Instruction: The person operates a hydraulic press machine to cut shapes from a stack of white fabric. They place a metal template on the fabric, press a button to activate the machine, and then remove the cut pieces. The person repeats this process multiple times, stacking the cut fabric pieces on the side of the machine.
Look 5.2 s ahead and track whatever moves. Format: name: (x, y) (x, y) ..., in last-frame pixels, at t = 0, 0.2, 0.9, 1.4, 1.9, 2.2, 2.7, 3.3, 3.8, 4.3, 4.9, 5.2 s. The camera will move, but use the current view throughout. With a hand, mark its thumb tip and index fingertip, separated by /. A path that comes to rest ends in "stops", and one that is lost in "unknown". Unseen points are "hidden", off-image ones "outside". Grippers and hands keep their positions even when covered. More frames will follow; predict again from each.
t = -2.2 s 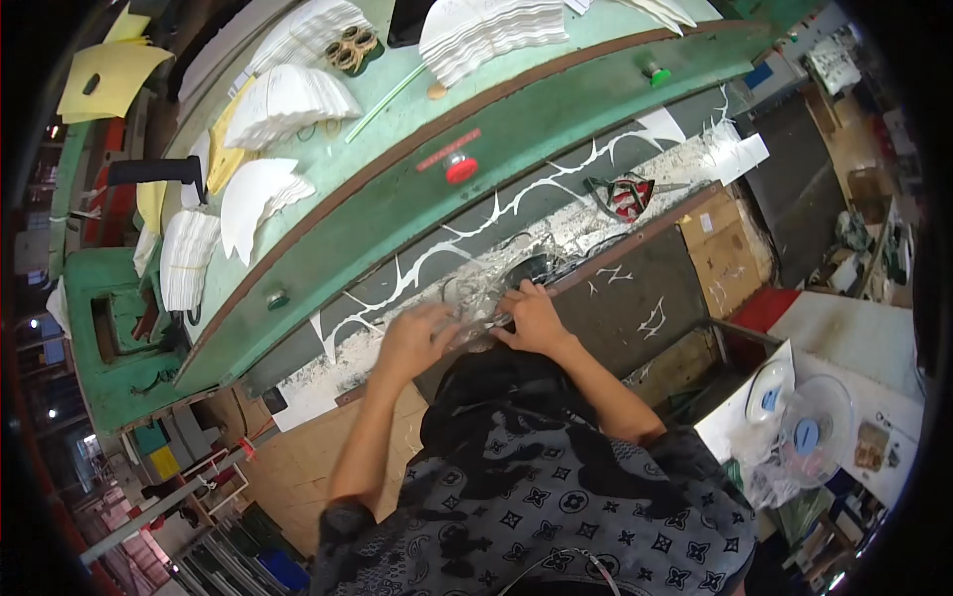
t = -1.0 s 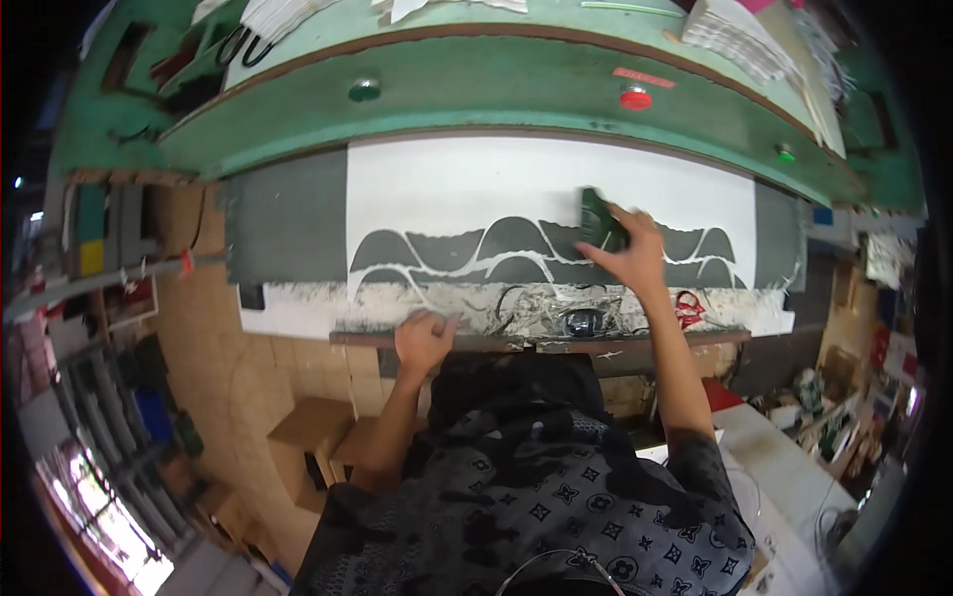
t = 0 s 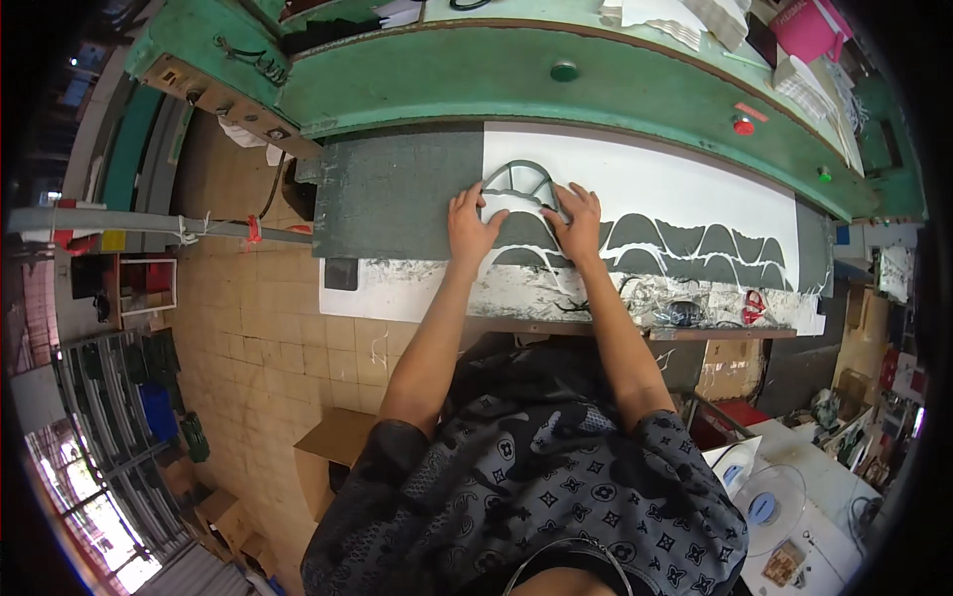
green metal cutting die: (520, 188) (519, 198) (517, 197) (519, 194) (515, 187) (515, 187) (515, 187) (515, 187) (515, 187) (515, 187) (494, 275) (491, 278)
sliding press table with handle bar: (581, 276) (581, 276) (581, 276) (581, 276) (571, 263) (571, 253) (605, 249) (611, 247) (601, 244) (575, 254) (569, 299) (569, 299)
left hand: (502, 214)/(481, 184) (501, 221)/(485, 197) (494, 221)/(476, 195) (498, 219)/(486, 201) (508, 326)/(504, 307) (510, 316)/(504, 300) (505, 309)/(500, 293) (503, 303)/(499, 287) (507, 306)/(501, 280) (507, 314)/(498, 293) (473, 255)/(472, 234) (484, 316)/(502, 296)
right hand: (543, 211)/(553, 186) (545, 217)/(552, 193) (549, 223)/(554, 201) (552, 223)/(556, 201) (541, 211)/(550, 205) (528, 215)/(542, 218) (540, 307)/(548, 303) (533, 306)/(547, 294) (534, 302)/(549, 286) (535, 313)/(551, 298) (517, 293)/(505, 269) (548, 294)/(561, 235)

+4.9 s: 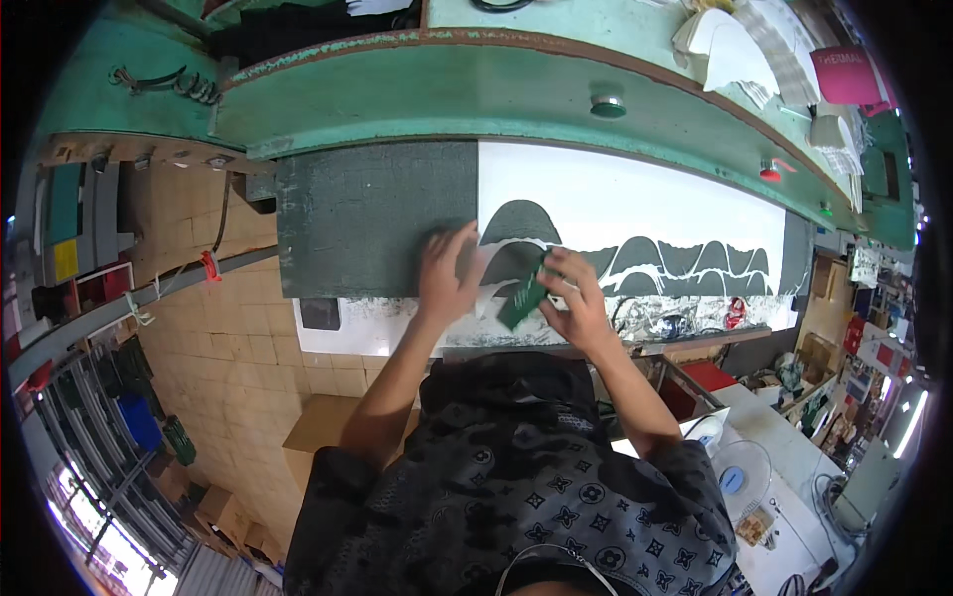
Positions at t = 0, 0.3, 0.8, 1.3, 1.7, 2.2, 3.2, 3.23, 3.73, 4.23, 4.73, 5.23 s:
green metal cutting die: (524, 295) (528, 305) (601, 359) (583, 242) (572, 252) (714, 220) (591, 215) (592, 215) (604, 219) stops
sliding press table with handle bar: (566, 291) (566, 291) (566, 291) (566, 291) (566, 291) (566, 291) (566, 291) (566, 291) (566, 291) (590, 275) (563, 264) (585, 256)
white crescent fabric piece: hidden hidden hidden (529, 247) (495, 234) (341, 251) (415, 212) stops
left hand: (486, 259)/(480, 233) (513, 340)/(525, 310) (571, 396)/(575, 328) (526, 253)/(527, 252) (497, 233)/(499, 229) (340, 255)/(337, 254) (571, 238)/(549, 184) (572, 238)/(548, 184) (576, 226)/(546, 180) (588, 222)/(559, 232) (537, 329)/(525, 307) (531, 316)/(518, 304)
right hand: (537, 302)/(531, 283) (577, 309)/(595, 247) (551, 354)/(554, 330) (566, 247)/(563, 208) (562, 251)/(555, 239) (704, 218)/(698, 205) (582, 240)/(606, 219) (582, 240)/(606, 220) (588, 256)/(618, 228) (569, 341)/(577, 323) (591, 333)/(603, 311) (588, 315)/(599, 300)

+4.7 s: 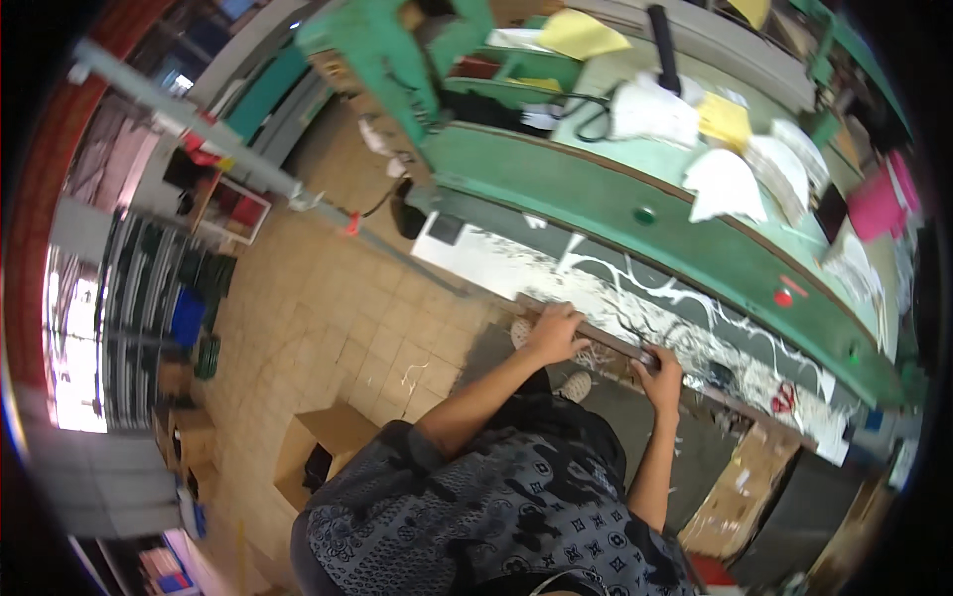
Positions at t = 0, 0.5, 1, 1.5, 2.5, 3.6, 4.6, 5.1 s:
green metal cutting die: (655, 245) (655, 245) (655, 245) (655, 245) (655, 245) (640, 283) (702, 274) (692, 266)
sliding press table with handle bar: (625, 310) (644, 306) (645, 348) stops
white crescent fabric piece: hidden (697, 284) (685, 300) (721, 158) (719, 98) (723, 106) stops
white crescent fabric piece: hidden hidden hidden hidden (663, 236) hidden (538, 215) (520, 217)
left hand: (586, 341)/(583, 318) (584, 330)/(578, 314) (651, 299)/(646, 289) (716, 171)/(707, 133) (703, 108)/(727, 83) (631, 312)/(641, 276) (595, 227)/(582, 195) (672, 277)/(669, 257)
right hand: (631, 364)/(647, 348) (633, 354)/(646, 342) (684, 324)/(705, 310) (726, 185)/(743, 152) (729, 125)/(734, 94) (645, 297)/(652, 278) (704, 280)/(700, 291) (705, 295)/(713, 277)

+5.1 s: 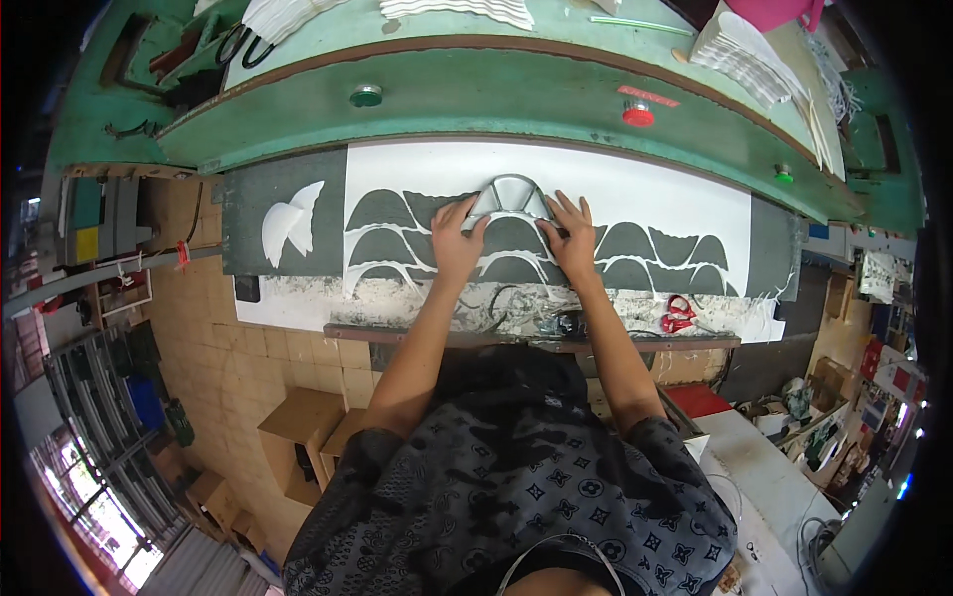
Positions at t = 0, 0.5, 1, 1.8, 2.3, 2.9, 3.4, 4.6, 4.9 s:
green metal cutting die: (511, 198) (514, 195) (510, 197) hidden hidden (504, 195) (512, 242) (530, 340) (577, 262)
sliding press table with handle bar: (509, 286) (509, 286) (509, 286) (513, 265) (516, 262) (474, 282) stops
white crescent fabric piece: hidden hidden hidden hidden hidden hidden hidden (496, 335) (308, 229)
left hand: (488, 219)/(475, 198) (494, 218)/(479, 199) (481, 217)/(451, 187) (474, 333)/(463, 311) (474, 320)/(460, 304) (501, 262)/(465, 213) (500, 272)/(477, 227) (482, 354)/(498, 325) (317, 244)/(298, 229)
right hand: (540, 225)/(546, 200) (544, 220)/(553, 199) (549, 240)/(563, 219) (536, 341)/(546, 317) (537, 321)/(548, 307) (516, 233)/(505, 200) (530, 257)/(525, 229) (522, 336)/(516, 327) (601, 260)/(599, 259)

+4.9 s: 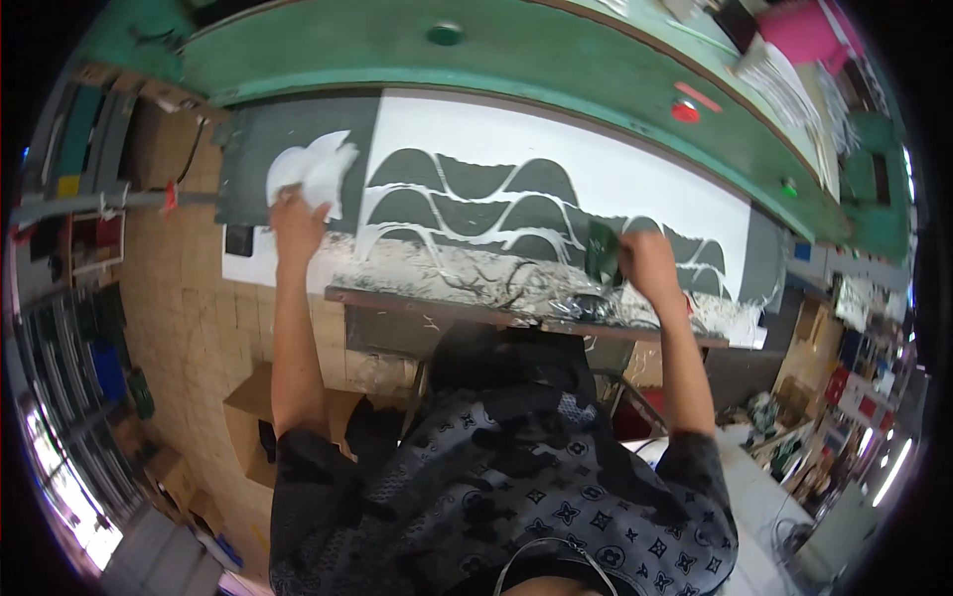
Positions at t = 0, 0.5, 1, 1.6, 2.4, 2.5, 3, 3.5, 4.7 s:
green metal cutting die: (602, 250) (603, 192) (597, 198) (611, 197) hidden hidden hidden (604, 186) (544, 358)
sliding press table with handle bar: (499, 256) (499, 256) (499, 256) (499, 256) (541, 248) (543, 244) (545, 217) (511, 275) (511, 275)
left hand: (335, 192)/(318, 173) (582, 217)/(567, 157) (582, 222)/(561, 166) (586, 224)/(568, 172) (541, 315)/(535, 297) (532, 308)/(518, 293) (529, 304)/(507, 288) (553, 194)/(553, 161) (498, 348)/(513, 333)
right hand: (622, 252)/(620, 251) (602, 221)/(625, 195) (590, 225)/(616, 210) (603, 224)/(635, 202) (588, 336)/(607, 313) (587, 333)/(605, 311) (592, 315)/(603, 301) (600, 218)/(604, 184) (527, 354)/(516, 329)

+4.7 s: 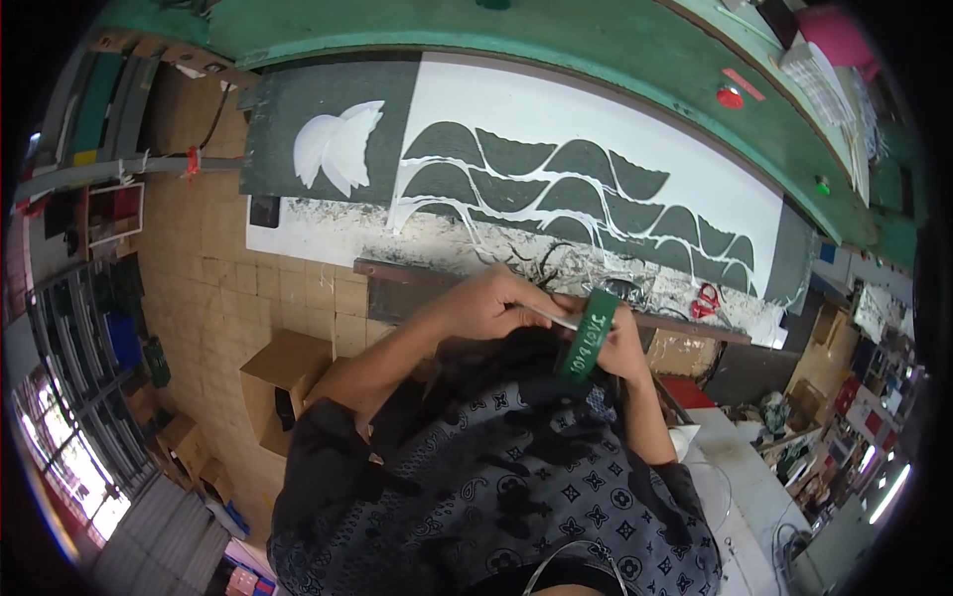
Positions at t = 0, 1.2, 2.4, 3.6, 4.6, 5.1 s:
green metal cutting die: (588, 335) (686, 191) (695, 191) hidden (698, 228) (691, 316)
sliding press table with handle bar: (521, 238) (521, 238) (521, 238) (584, 217) (589, 248) (589, 248)
white crescent fabric piece: (555, 317) (260, 161) stops
left hand: (540, 323)/(555, 308) (665, 202)/(655, 176) (671, 232)/(670, 199) (629, 302)/(628, 289) (662, 238)/(646, 202) (683, 350)/(695, 295)
right hand: (568, 330)/(557, 304) (689, 216)/(699, 195) (707, 220)/(716, 202) (662, 307)/(672, 293) (690, 235)/(710, 206) (674, 328)/(682, 282)

